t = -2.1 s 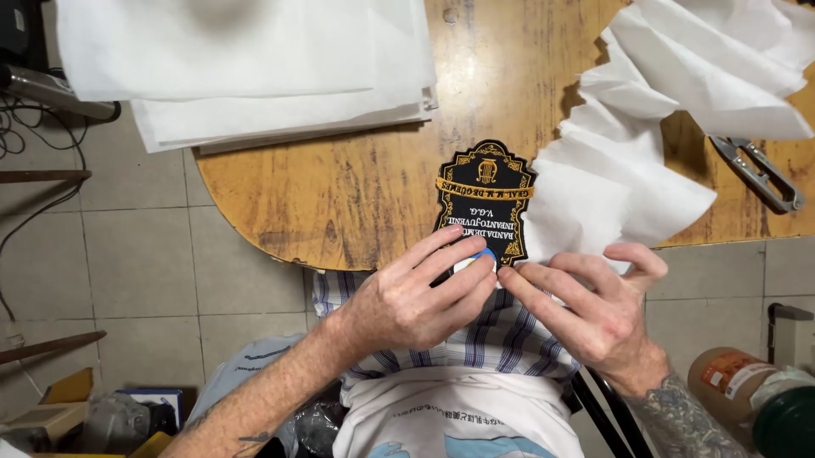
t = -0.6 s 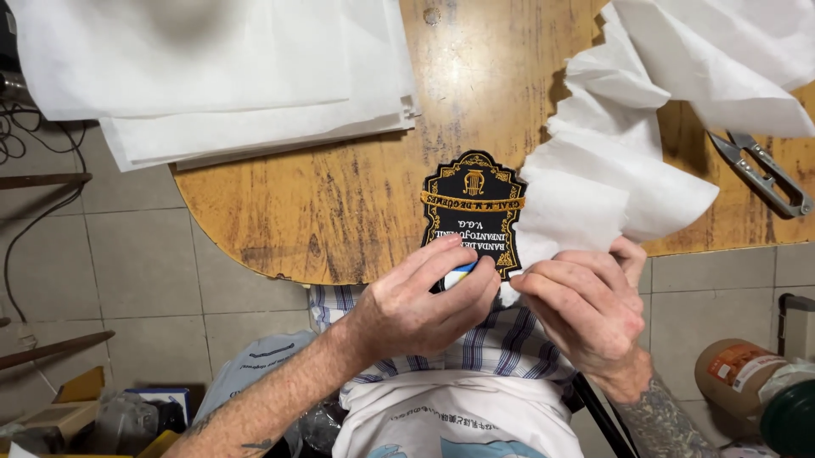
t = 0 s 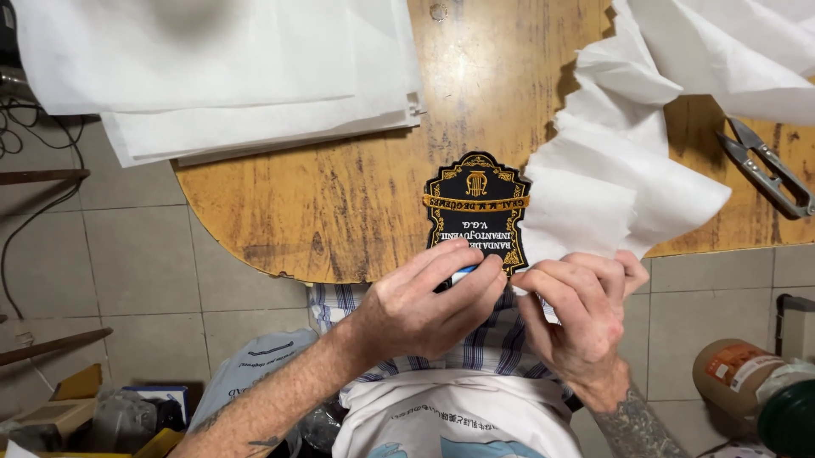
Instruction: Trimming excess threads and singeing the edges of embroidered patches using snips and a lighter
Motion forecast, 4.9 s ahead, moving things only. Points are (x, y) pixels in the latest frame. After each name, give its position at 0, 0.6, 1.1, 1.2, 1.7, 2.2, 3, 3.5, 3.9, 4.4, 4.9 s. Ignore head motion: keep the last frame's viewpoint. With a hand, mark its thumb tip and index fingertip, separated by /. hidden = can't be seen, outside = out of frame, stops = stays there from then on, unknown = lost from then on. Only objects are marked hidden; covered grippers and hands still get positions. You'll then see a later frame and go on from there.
black and gold embroidered patch: (475, 225) (474, 227) (474, 229) (475, 229) (473, 228) (471, 231) (471, 235) (476, 241) (474, 244) stops
torn white stabilizer sheet: (620, 131) (625, 131) (622, 129) (624, 129) (623, 129) (613, 125) (603, 118) (601, 117) (586, 118) (583, 104) (586, 102)
left hand: (486, 301)/(499, 278) (487, 291)/(503, 279) (484, 300)/(501, 283) (491, 296)/(513, 270) (495, 289)/(507, 276) (479, 293)/(500, 282) (487, 279)/(502, 269) (492, 281)/(505, 268) (493, 284)/(502, 272) (492, 287)/(502, 274) (490, 243)/(509, 233)
right hand: (521, 279)/(523, 277) (527, 279)/(528, 273) (522, 286)/(539, 269) (536, 283)/(534, 264) (542, 280)/(533, 249) (559, 253)/(536, 247) (543, 274)/(531, 233) (579, 251)/(531, 233) (550, 235)/(526, 230) (524, 239)/(533, 235) (573, 242)/(535, 223)

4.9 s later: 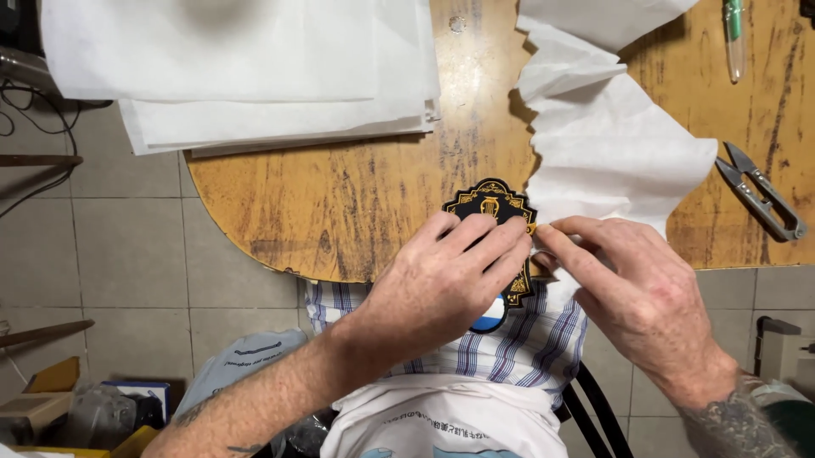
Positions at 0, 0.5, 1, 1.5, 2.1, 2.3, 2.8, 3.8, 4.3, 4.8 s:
black and gold embroidered patch: (489, 252) (486, 254) (488, 255) (489, 256) (492, 257) (490, 256) (488, 252) (672, 352) outside outside
torn white stabilizer sheet: (599, 117) (591, 113) (588, 112) (589, 108) (591, 106) (589, 100) (602, 91) (332, 209) (90, 233) hidden
left hand: (501, 247)/(519, 238) (499, 260)/(520, 229) (501, 266)/(521, 235) (512, 259)/(525, 228) (501, 255)/(525, 230) (511, 259)/(521, 227) (487, 252)/(522, 229) (201, 183)/(203, 133) (19, 270)/(26, 257) unknown
right hand: (579, 251)/(544, 230) (572, 236)/(544, 224) (572, 233)/(550, 229) (581, 227)/(551, 224) (603, 230)/(554, 206) (561, 226)/(544, 211) (623, 219)/(567, 200) (392, 451)/(340, 400) (478, 444)/(463, 403) (542, 345)/(569, 288)

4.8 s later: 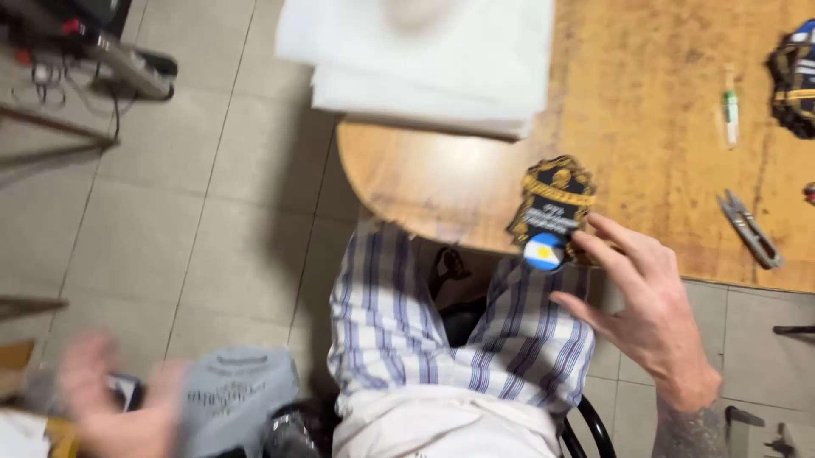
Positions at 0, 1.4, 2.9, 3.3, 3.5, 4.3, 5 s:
black and gold embroidered patch: (553, 212) (569, 202) (613, 175) stops
metal thread snips: (749, 229) (623, 216) (630, 166) (653, 194) (659, 200) (589, 234) (589, 236)
right hand: (565, 290)/(591, 232) (645, 214)/(648, 180) (649, 145)/(662, 131) (665, 181)/(681, 158) (673, 188)/(691, 163) (608, 232)/(613, 193) (606, 232)/(612, 192)

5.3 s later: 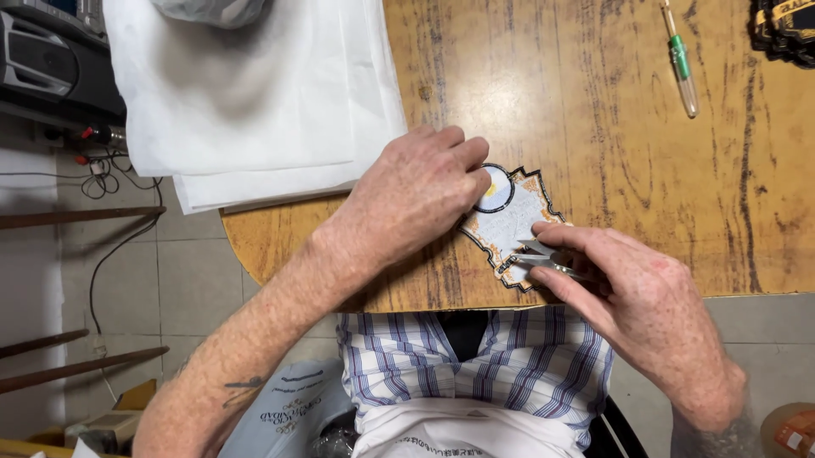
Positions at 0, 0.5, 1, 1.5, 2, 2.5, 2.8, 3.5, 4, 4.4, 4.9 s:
black and gold embroidered patch: (512, 228) (511, 230) (519, 229) (512, 239) (512, 239) (510, 251) stops
metal thread snips: (555, 261) (550, 246) (590, 264) (580, 301) (584, 289) (558, 309) (553, 310) (594, 308) (611, 316) (608, 313) (562, 277)
left hand: (473, 186)/(464, 186) (472, 190)/(460, 187) (492, 248)/(498, 218) (487, 310)/(481, 279) (503, 311)/(497, 288) (494, 283)/(505, 286) (493, 282)/(507, 284) (485, 246)/(469, 236) outside (453, 161)/(451, 140) (498, 253)/(479, 248)
right hand: (539, 282)/(541, 234) (529, 262)/(541, 223) (581, 291)/(590, 236) (562, 324)/(556, 271) (566, 314)/(559, 265) (551, 324)/(547, 287) (540, 319)/(539, 288) (574, 319)/(581, 283) (585, 316)/(594, 286) (584, 319)/(586, 281) (542, 291)/(545, 255)

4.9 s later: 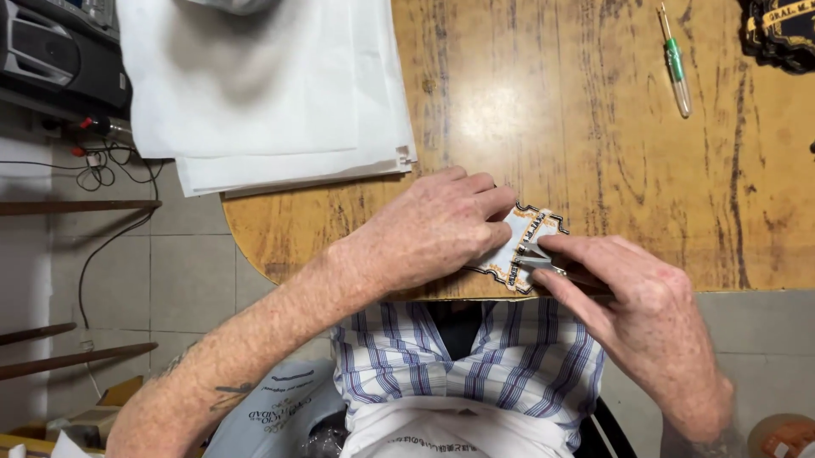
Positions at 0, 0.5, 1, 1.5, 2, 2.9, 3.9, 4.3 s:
right hand: (540, 279)/(544, 244) (538, 269)/(541, 233) (538, 273)/(538, 237) (532, 268)/(534, 236) (521, 261)/(524, 240) (545, 283)/(548, 249) stops

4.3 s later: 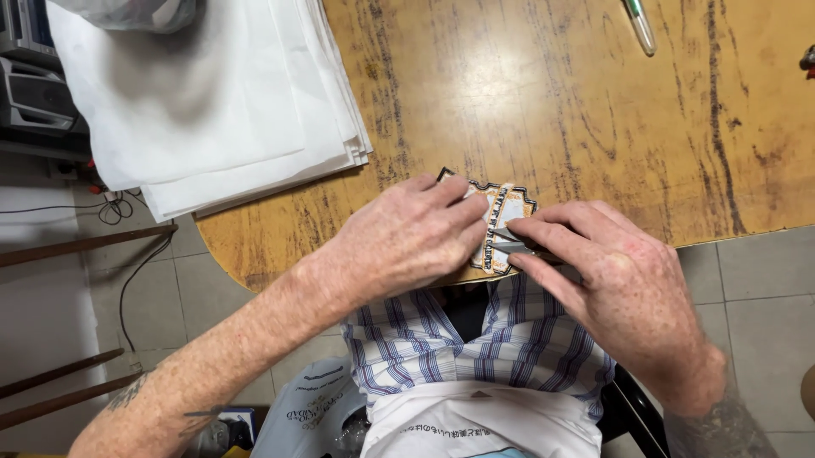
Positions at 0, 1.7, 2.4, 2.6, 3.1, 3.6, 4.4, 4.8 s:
black and gold embroidered patch: (475, 223) (480, 232) (470, 235) (454, 253) (448, 260) (475, 269) (473, 197) (466, 186)
metal thread snips: (535, 249) (714, 237) (637, 159) (651, 155) (663, 161) stops
white lighter with red button: (809, 61) (809, 61) (809, 61) (809, 61) outside (558, 276) (563, 287) (511, 297)
right hand: (516, 257)/(515, 223) (683, 232)/(701, 190) (625, 163)/(634, 132) (708, 136)/(716, 119) outside (529, 254)/(528, 248) (596, 273)/(620, 247) (548, 292)/(574, 299)

